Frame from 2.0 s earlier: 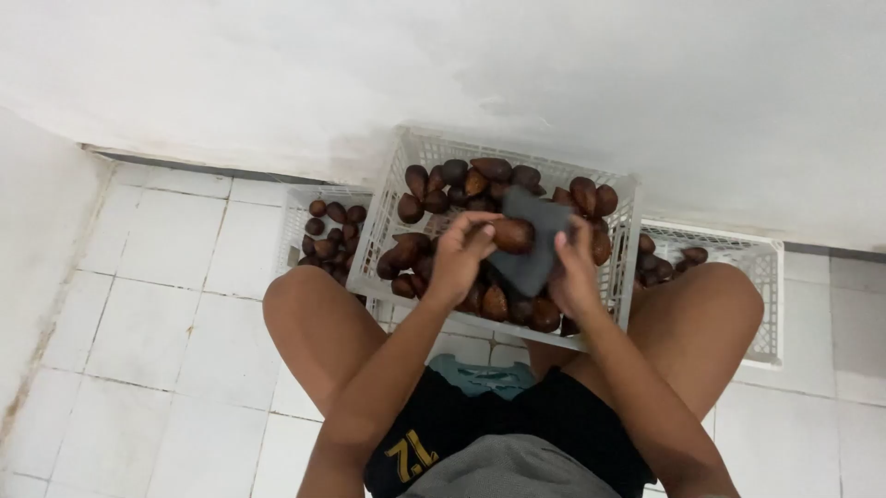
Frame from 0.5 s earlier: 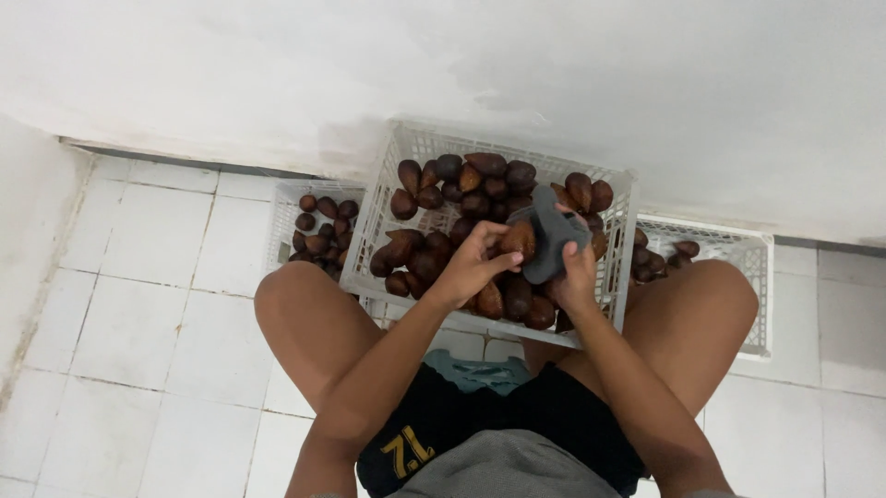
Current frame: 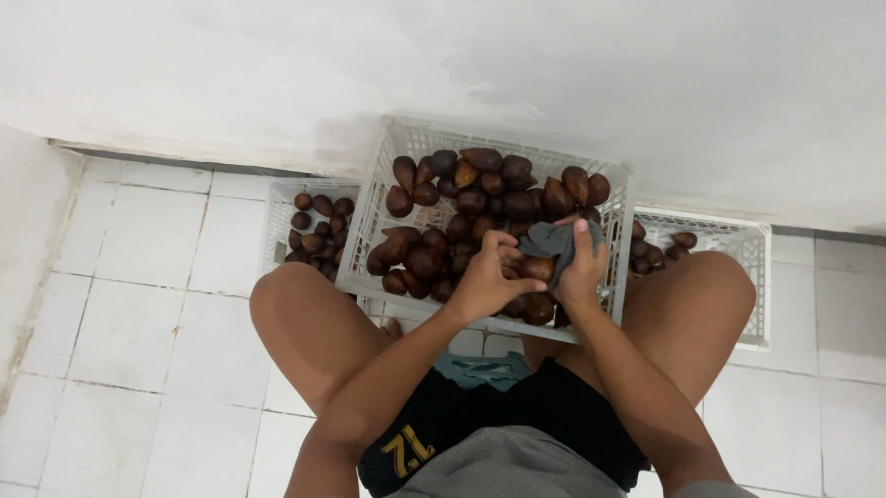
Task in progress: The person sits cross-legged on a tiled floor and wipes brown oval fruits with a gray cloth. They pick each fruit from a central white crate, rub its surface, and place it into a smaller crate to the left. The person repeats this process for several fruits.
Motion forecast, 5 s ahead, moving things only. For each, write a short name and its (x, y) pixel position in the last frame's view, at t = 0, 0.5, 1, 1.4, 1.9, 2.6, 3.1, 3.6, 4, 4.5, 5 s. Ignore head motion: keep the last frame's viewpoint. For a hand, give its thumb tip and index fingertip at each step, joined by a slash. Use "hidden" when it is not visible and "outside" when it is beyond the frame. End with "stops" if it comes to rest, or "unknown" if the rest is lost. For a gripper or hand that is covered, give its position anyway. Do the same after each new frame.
gray cloth: (558, 242) (594, 223) (579, 229) (583, 222) (564, 233) (570, 233) (564, 237) (560, 240) (567, 239) (578, 229) (563, 238)
brown oval fruit: (536, 268) (528, 253) (540, 262) (526, 248) (514, 242) (517, 241) (510, 244) stops
left hand: (540, 284)/(514, 246) (525, 268)/(516, 239) (533, 269)/(529, 252) (525, 266)/(520, 231) (515, 259)/(508, 227) (516, 258)/(510, 229) (509, 257)/(514, 225) (506, 261)/(514, 228) (505, 260)/(515, 226) (507, 256)/(504, 224) (512, 261)/(508, 231)
right hand: (585, 217)/(564, 230) (651, 209)/(618, 194) (610, 222)/(598, 237) (574, 201)/(597, 193) (540, 230)/(556, 214) (547, 232)/(558, 203) (543, 240)/(552, 211) (545, 248)/(547, 220) (553, 243)/(553, 216) (559, 224)/(574, 196) (538, 242)/(559, 207)

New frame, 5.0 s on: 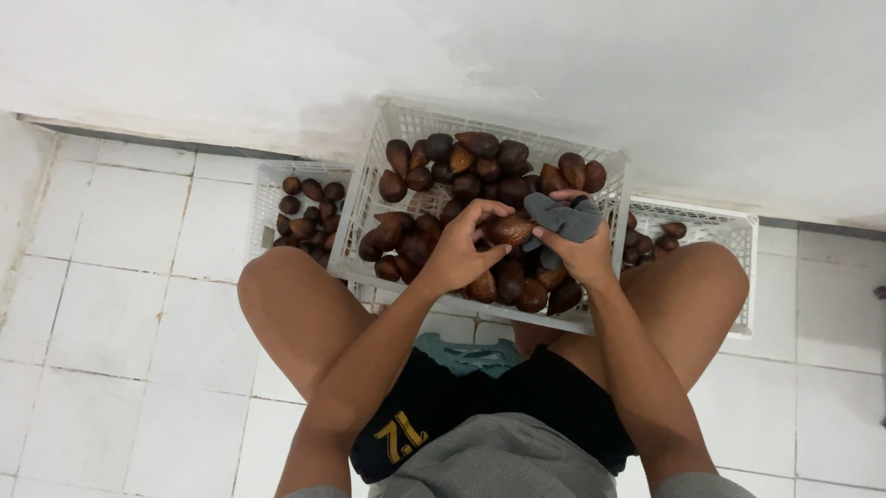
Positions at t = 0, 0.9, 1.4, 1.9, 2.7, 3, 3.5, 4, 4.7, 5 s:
gray cloth: (561, 224) (568, 221) (562, 223) (562, 223) (566, 222) (566, 222) (571, 213) (540, 245) (584, 222) (563, 217)
left hand: (509, 246)/(506, 216) (514, 245)/(506, 212) (511, 244)/(506, 219) (511, 239)/(513, 226) (518, 245)/(513, 226) (523, 250)/(513, 228) (509, 235)/(497, 205) (528, 259)/(520, 235) (509, 229)/(500, 214) (515, 240)/(502, 215)
right hand: (535, 228)/(556, 192) (542, 217)/(557, 190) (537, 225)/(554, 195) (536, 227)/(551, 192) (540, 225)/(557, 191) (540, 224)/(556, 192) (564, 198)/(570, 189) (528, 249)/(529, 240) (639, 194)/(601, 204) (587, 221)/(569, 195)

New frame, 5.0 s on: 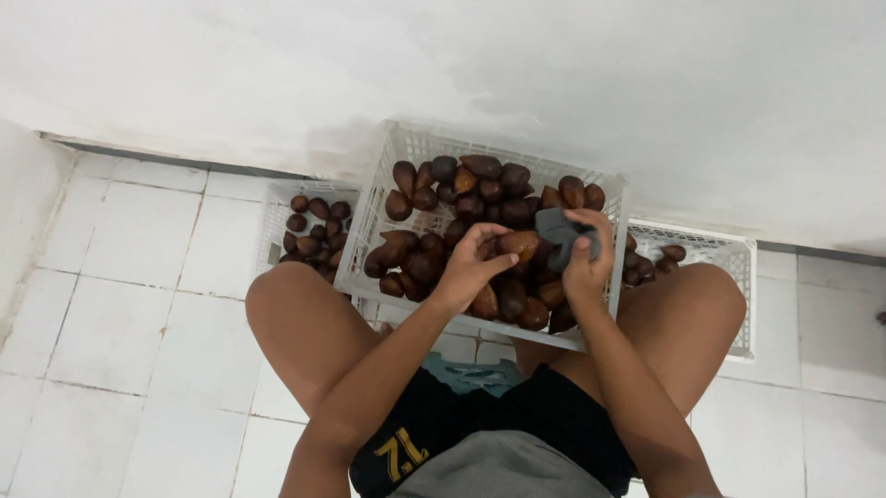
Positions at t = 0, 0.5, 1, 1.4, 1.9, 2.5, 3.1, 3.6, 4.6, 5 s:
gray cloth: (565, 235) (558, 239) (546, 252) (541, 278) (522, 257) (549, 260) (562, 246) (530, 257) (524, 249) (538, 258)
brown oval fruit: (518, 246) (520, 250) (514, 240) (531, 256) (533, 257) (536, 258) (523, 253) (514, 259) (508, 259) (509, 245)
left hand: (518, 257)/(506, 233) (528, 263)/(517, 238) (518, 247)/(514, 222) (526, 266)/(530, 243) (514, 255)/(517, 252) (527, 261)/(541, 251) (527, 263)/(523, 234) (522, 271)/(523, 251) (505, 241)/(512, 237) (515, 255)/(513, 228)
right hand: (588, 239)/(570, 215) (549, 230)/(558, 214) (571, 231)/(554, 208) (576, 225)/(546, 236) (507, 282)/(504, 239) (569, 208)/(546, 231) (606, 220)/(569, 220) (544, 239)/(517, 225) (532, 263)/(517, 223) (572, 211)/(538, 215)

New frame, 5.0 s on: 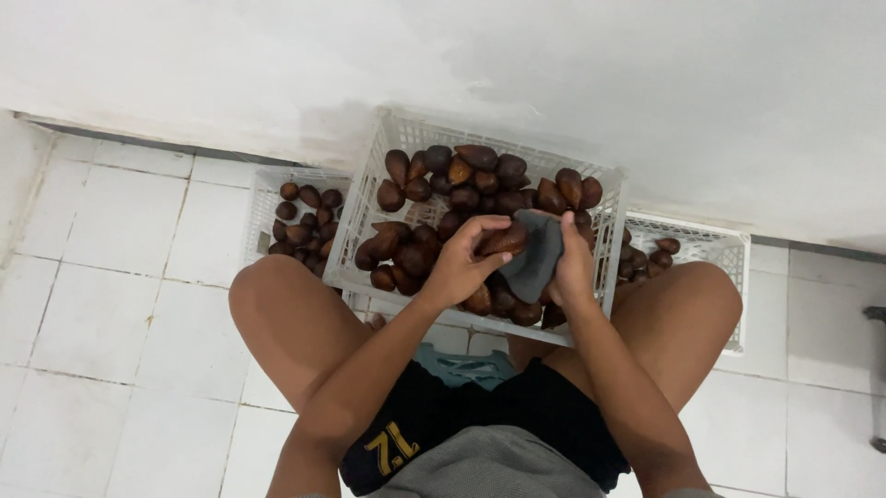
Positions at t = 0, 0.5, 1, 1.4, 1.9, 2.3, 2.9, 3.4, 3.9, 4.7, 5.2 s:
brown oval fruit: (505, 242) (518, 240) (512, 235) (510, 231) (522, 223) (505, 237) (526, 247) stops
left hand: (511, 252)/(509, 224) (515, 253)/(506, 225) (504, 246)/(511, 219) (504, 238)/(505, 214) (490, 225)/(486, 217) (501, 239)/(498, 226) (516, 255)/(531, 238) (508, 235)/(512, 256) (511, 255)/(510, 239) (506, 239)/(500, 237) (503, 247)/(502, 241)
right hand: (570, 207)/(535, 210) (564, 213)/(534, 219) (561, 214)/(532, 215) (528, 227)/(530, 208) (526, 224)/(544, 201) (508, 246)/(531, 207) (578, 214)/(531, 208) (584, 223)/(544, 207) (566, 222)/(533, 210) (578, 212)/(534, 211) (572, 211)/(541, 208)

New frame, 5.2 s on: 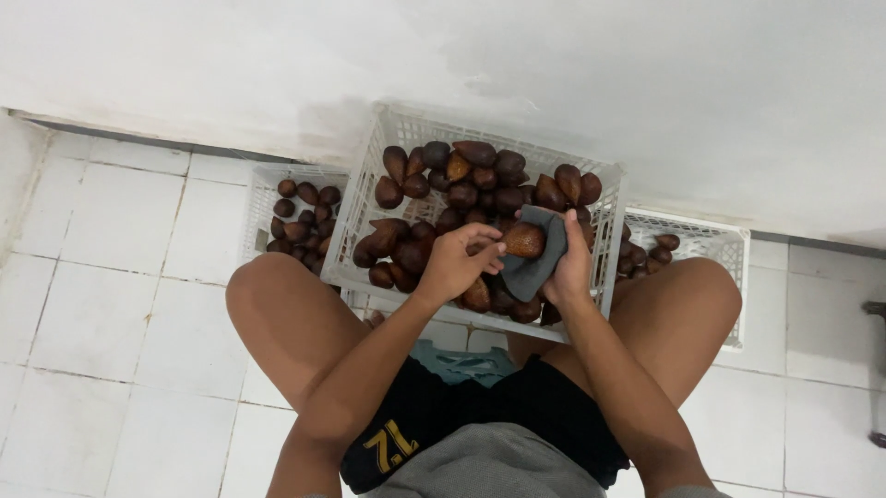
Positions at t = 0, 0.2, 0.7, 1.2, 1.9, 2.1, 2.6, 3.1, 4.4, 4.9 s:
gray cloth: (537, 255) (535, 256) (536, 256) (521, 256) (460, 252) (312, 264) (276, 297) (326, 324) (245, 290) (276, 260)
brown oval fruit: (523, 241) (520, 242) (530, 238) (507, 247) (285, 208) (249, 261) (225, 285) hidden hidden hidden
left hand: (502, 245)/(500, 239) (507, 247)/(503, 238) (518, 259)/(518, 223) (506, 253)/(508, 235) (280, 225)/(259, 199) (247, 268)/(241, 241) (220, 284)/(218, 265) (204, 268)/(188, 259) (197, 251)/(179, 230) (265, 240)/(278, 217)
right hand: (571, 208)/(540, 205) (566, 206)/(533, 206) (569, 200)/(535, 208) (550, 224)/(520, 210) (420, 251)/(437, 224) (275, 280)/(276, 220) (235, 285)/(250, 258) (303, 290)/(341, 296) (256, 255)/(285, 246) (270, 225)/(285, 181)

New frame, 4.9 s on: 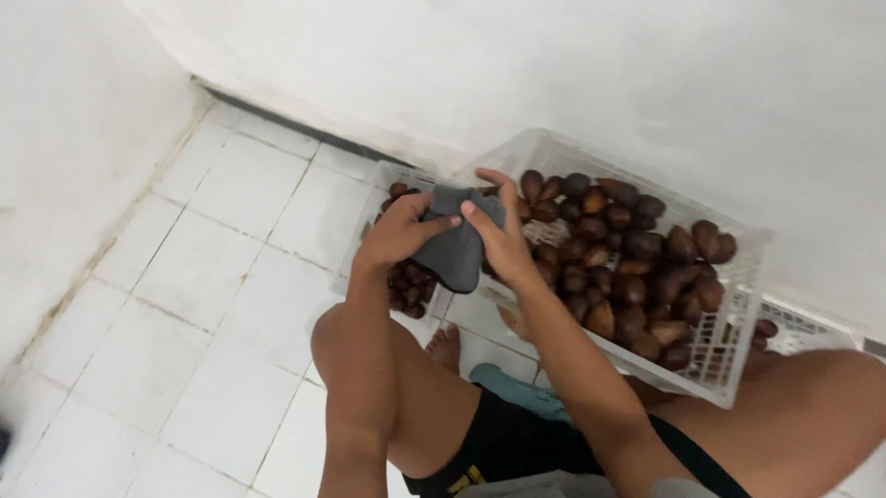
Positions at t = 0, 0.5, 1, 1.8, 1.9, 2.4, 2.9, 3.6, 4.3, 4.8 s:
gray cloth: (458, 235) (610, 269) (664, 295) (775, 270) (777, 274) (786, 279) (688, 269) (678, 285) stops
dark brown oval fruit: (573, 250) (573, 250) (573, 250) (573, 250) (586, 249) (613, 243) (656, 271) stops
left hand: (459, 214)/(470, 197) (615, 245)/(601, 271) (622, 263)/(633, 266) (590, 258)/(579, 242) (598, 266)/(578, 238) (625, 251)/(614, 233) (673, 283)/(679, 264) (662, 278)/(671, 258) (661, 275)/(666, 260) (658, 279)/(662, 261)
right hand: (470, 201)/(483, 168) (618, 265)/(619, 242) (674, 288)/(664, 276) (837, 258)/(798, 250) (840, 261)/(797, 255) (862, 270)/(814, 261) (679, 283)/(698, 246) (676, 284)/(678, 268) (665, 288)/(672, 270) (665, 290)/(671, 272)

